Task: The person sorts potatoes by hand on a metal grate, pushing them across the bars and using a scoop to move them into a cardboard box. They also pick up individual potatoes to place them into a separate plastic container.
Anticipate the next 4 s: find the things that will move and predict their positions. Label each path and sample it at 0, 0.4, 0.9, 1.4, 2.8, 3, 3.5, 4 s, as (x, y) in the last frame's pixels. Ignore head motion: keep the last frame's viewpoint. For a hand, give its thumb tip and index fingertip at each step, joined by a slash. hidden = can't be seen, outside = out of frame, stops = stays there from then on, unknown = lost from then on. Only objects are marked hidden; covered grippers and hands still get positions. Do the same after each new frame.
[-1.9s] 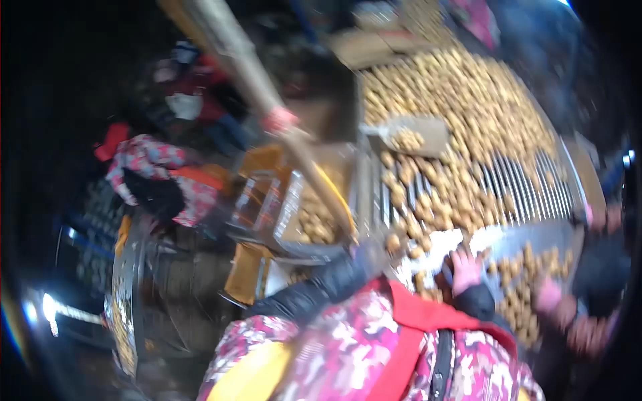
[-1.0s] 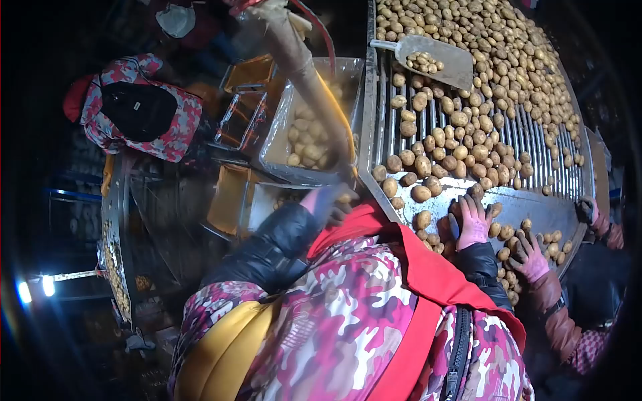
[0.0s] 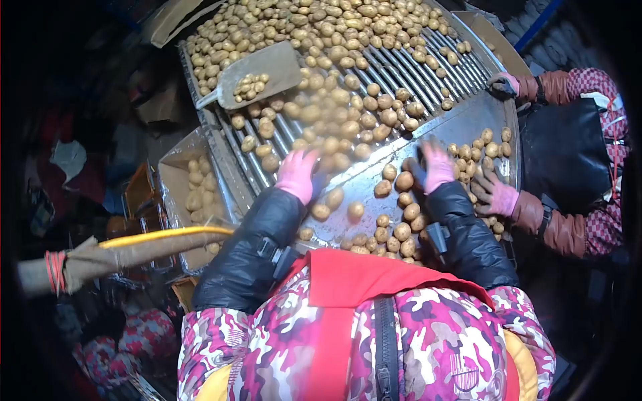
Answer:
left hand: (324, 170)/(318, 147) (346, 131)/(329, 107) (364, 117)/(361, 96) (352, 8)/outside (355, 5)/outside (389, 10)/outside (414, 103)/(418, 84) (362, 89)/(356, 67)
right hand: (412, 166)/(418, 144) (431, 162)/(444, 143) (430, 160)/(443, 142) (431, 164)/(444, 144) (433, 159)/(442, 144) (434, 156)/(443, 141) (436, 152)/(450, 131) (422, 97)/(435, 78)

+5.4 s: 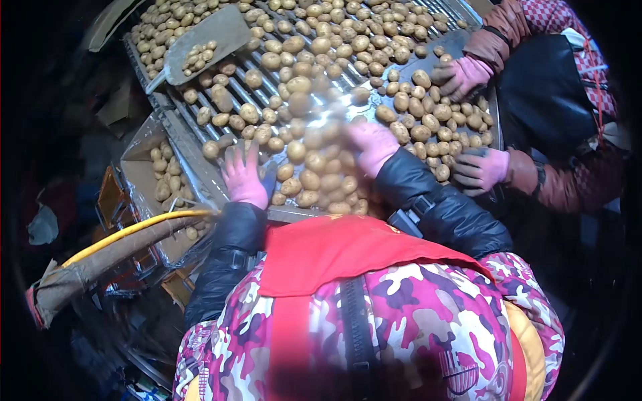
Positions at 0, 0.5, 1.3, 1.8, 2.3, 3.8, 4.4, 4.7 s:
left hand: (272, 168)/(254, 141) (272, 165)/(254, 141) (271, 166)/(254, 141) (269, 166)/(254, 140) (262, 163)/(245, 144) (268, 177)/(280, 161) (258, 153)/(282, 156) (260, 170)/(269, 164)
right hand: (354, 143)/(348, 127) (380, 112)/(383, 95) (431, 147)/(433, 149) (435, 207)/(439, 200) (341, 103)/(339, 82) (321, 108)/(319, 103) (279, 128)/(285, 114) (278, 104)/(266, 96)

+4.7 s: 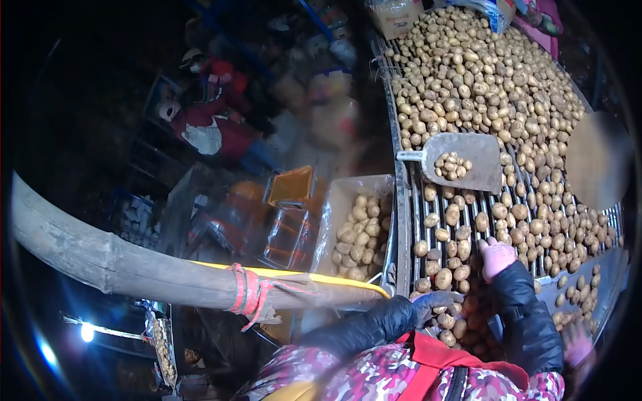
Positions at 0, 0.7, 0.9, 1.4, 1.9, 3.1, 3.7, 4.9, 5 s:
handful of small potatoes: (441, 315) (447, 316) (444, 309) (436, 313) (446, 301) hidden (444, 304) stops
left hand: (449, 303)/(457, 303) (445, 295)/(453, 308) (446, 290)/(452, 309) (438, 300)/(447, 307) (450, 287)/(465, 292) (442, 283)/(456, 286) (447, 281)/(457, 290) (449, 288)/(456, 295) (448, 290)/(456, 295)
right hand: (488, 261)/(484, 248) (513, 228)/(518, 226) (502, 212)/(513, 193) (509, 179)/(515, 180) (499, 242)/(501, 231) (485, 282)/(489, 268) (529, 294)/(535, 277) (569, 229)/(568, 217) (568, 225)/(567, 215)

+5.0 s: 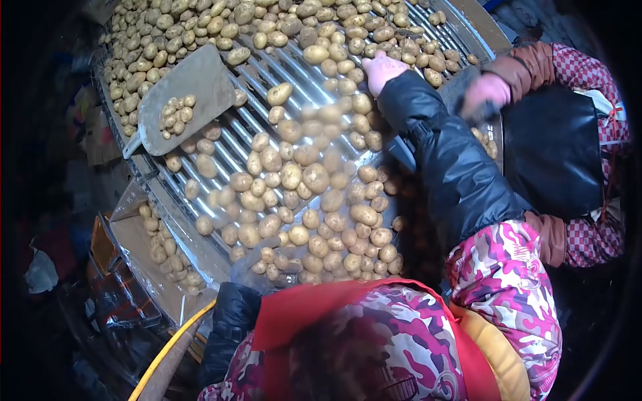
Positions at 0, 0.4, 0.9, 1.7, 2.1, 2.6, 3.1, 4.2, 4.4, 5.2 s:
handful of small potatoes: (269, 263) (271, 265) (272, 265) (263, 262) (263, 258) (264, 261) hidden (233, 336) (232, 342) hidden
left hand: (256, 251)/(276, 238) (260, 252)/(277, 239) (265, 253)/(280, 240) (252, 253)/(268, 237) (244, 247)/(260, 229) (236, 255)/(261, 233) (324, 266)/(318, 242) (214, 331)/(220, 322) (214, 342)/(216, 330) (241, 290)/(240, 280)
right hand: (371, 74)/(364, 63) (373, 83)/(379, 75) (380, 94)/(383, 87) (342, 127)/(333, 117) (337, 126)/(342, 125) (344, 127)/(341, 119) (296, 279)/(281, 271) (330, 180)/(319, 157) (332, 162)/(326, 153) (450, 162)/(444, 152)

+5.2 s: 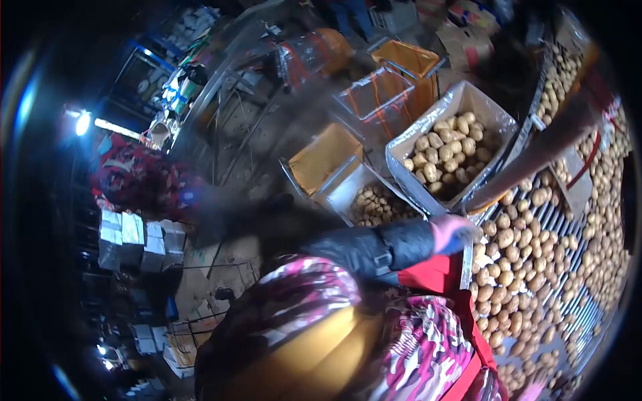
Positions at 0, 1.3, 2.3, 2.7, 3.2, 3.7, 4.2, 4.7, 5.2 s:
large oval potato: hidden hidden hidden hidden (510, 253) (507, 253) (504, 244) (481, 259) hidden
left hand: (471, 237)/(474, 234) (498, 255)/(513, 236) (501, 252)/(518, 233) (489, 257)/(508, 233) (495, 253)/(516, 241) (490, 252)/(512, 241) (497, 251)/(508, 234) (496, 243)/(495, 249) (448, 206)/(443, 197)
right hand: (529, 374)/(532, 369) (561, 306)/(574, 305) (551, 283)/(561, 277) (523, 263)/(526, 260) (536, 270)/(547, 256) (531, 206)/(540, 189) (527, 294)/(542, 279) (510, 316)/(532, 301) (497, 319)/(516, 305)

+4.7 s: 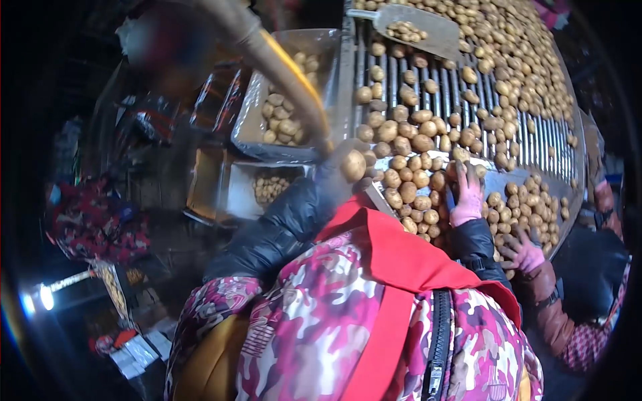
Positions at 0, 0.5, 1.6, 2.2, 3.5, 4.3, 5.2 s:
left hand: (352, 143)/(364, 147) (296, 146)/(294, 141) (448, 207)/(470, 190) (505, 181)/(524, 167) (509, 51)/(501, 34) (506, 56)/(499, 41) (501, 57)/(501, 51)
right hand: (448, 189)/(458, 161) (429, 201)/(438, 177) (449, 246)/(464, 227) (481, 237)/(499, 227) (475, 242)/(491, 229) (466, 251)/(480, 242) (487, 241)/(494, 223)

